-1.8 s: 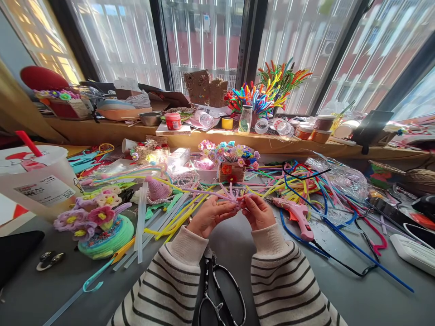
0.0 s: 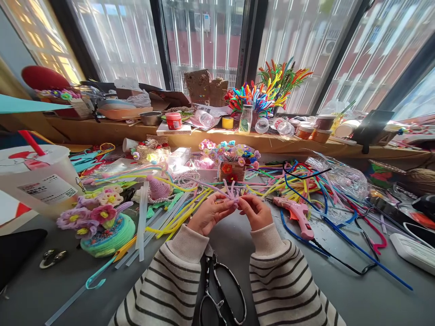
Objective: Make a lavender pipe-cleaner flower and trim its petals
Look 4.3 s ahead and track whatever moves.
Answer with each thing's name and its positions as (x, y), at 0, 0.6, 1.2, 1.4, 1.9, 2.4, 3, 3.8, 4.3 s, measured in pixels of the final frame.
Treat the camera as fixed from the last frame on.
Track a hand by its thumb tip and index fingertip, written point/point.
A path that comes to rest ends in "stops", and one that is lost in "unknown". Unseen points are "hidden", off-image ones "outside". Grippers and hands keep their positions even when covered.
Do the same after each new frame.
right hand: (241, 201)/(239, 200) (243, 203)/(237, 200) (241, 202)/(243, 207) (241, 203)/(242, 209) (241, 203)/(236, 200) (239, 203)/(239, 203) (239, 202)/(241, 204) (238, 206)/(238, 209) (242, 200)/(237, 204)

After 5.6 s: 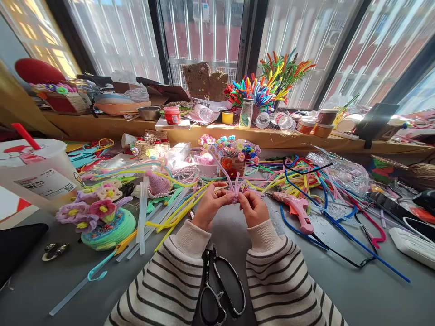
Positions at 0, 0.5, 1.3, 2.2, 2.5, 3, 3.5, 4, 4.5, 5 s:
lavender pipe-cleaner flower: (235, 196) (237, 199) (238, 206) (237, 199) (233, 197) (234, 195) (234, 193) (235, 195) (234, 196) (239, 194)
left hand: (234, 194)/(226, 186) (237, 196)/(229, 188) (243, 209)/(234, 197) (235, 196)/(227, 190) (233, 194)/(224, 190) (232, 192)/(225, 190) (233, 194)/(225, 188) (234, 197)/(227, 189) stops
right hand: (240, 194)/(240, 204) (243, 192)/(243, 193) (243, 194)/(242, 198) (245, 192)/(244, 192) (238, 197)/(239, 194) (241, 199)/(234, 196) (239, 196)/(238, 197) (246, 192)/(243, 192) (241, 197)/(237, 196) (241, 196)/(240, 201)

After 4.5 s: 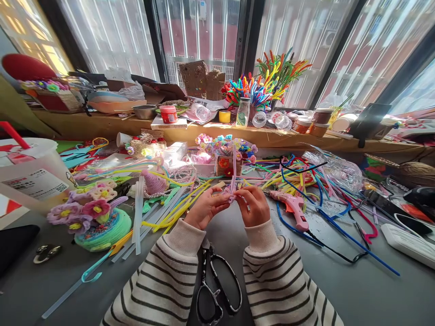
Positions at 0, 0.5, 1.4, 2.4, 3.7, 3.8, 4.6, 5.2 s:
left hand: (230, 196)/(221, 190) (233, 196)/(222, 189) (230, 196)/(220, 194) (236, 197)/(224, 191) (234, 194)/(221, 185) (233, 194)/(220, 185) (232, 194)/(224, 187) (236, 198)/(231, 195)

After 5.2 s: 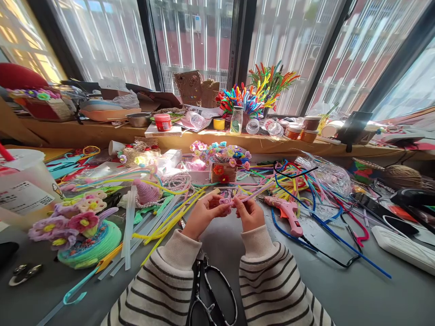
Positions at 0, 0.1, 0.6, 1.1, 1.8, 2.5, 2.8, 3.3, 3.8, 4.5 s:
lavender pipe-cleaner flower: (230, 202) (230, 201) (225, 198) (218, 196) (207, 190) (224, 200) stops
left hand: (230, 206)/(226, 203) (228, 204)/(224, 200) (221, 198)/(219, 194) (217, 195)/(216, 193) (209, 189)/(208, 186) (224, 199)/(224, 201) (224, 199)/(223, 201) stops
right hand: (236, 199)/(235, 202) (238, 198)/(234, 203) (228, 203)/(227, 210) (249, 202)/(261, 192) (238, 200)/(232, 201) (231, 205)/(229, 205) (229, 206)/(231, 204) (234, 202)/(234, 200) (237, 203)/(234, 200) (231, 207)/(226, 205)

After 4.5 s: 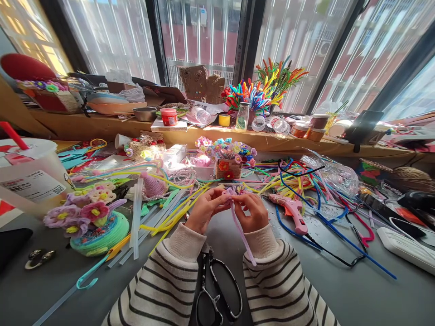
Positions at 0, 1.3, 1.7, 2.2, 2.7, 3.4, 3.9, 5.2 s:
left hand: (229, 195)/(228, 193) (230, 196)/(229, 197) (230, 198)/(229, 196) (230, 199)/(230, 194) (229, 198)/(230, 196) (232, 198)/(230, 194) (233, 198)/(232, 194) (236, 201)/(236, 198)
right hand: (236, 202)/(231, 200) (236, 199)/(237, 203) (235, 200)/(237, 203) (240, 199)/(237, 198) (239, 202)/(234, 197) (238, 201)/(237, 203) (238, 199)/(239, 205) unknown

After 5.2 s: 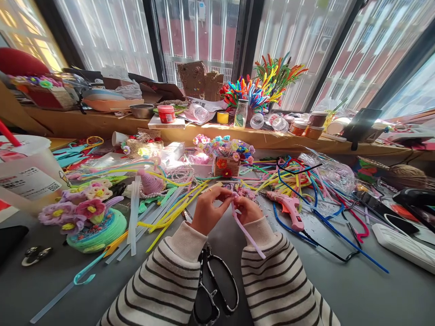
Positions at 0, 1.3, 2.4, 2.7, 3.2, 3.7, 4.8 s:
lavender pipe-cleaner flower: (235, 196) (228, 193) (230, 197) (227, 194) (226, 197) (231, 198) (231, 191)
left hand: (233, 199)/(234, 195) (228, 194)/(223, 194) (231, 198)/(229, 195) (228, 194)/(226, 193) (228, 195)/(226, 194) (231, 196)/(229, 194) (230, 194)/(228, 190)

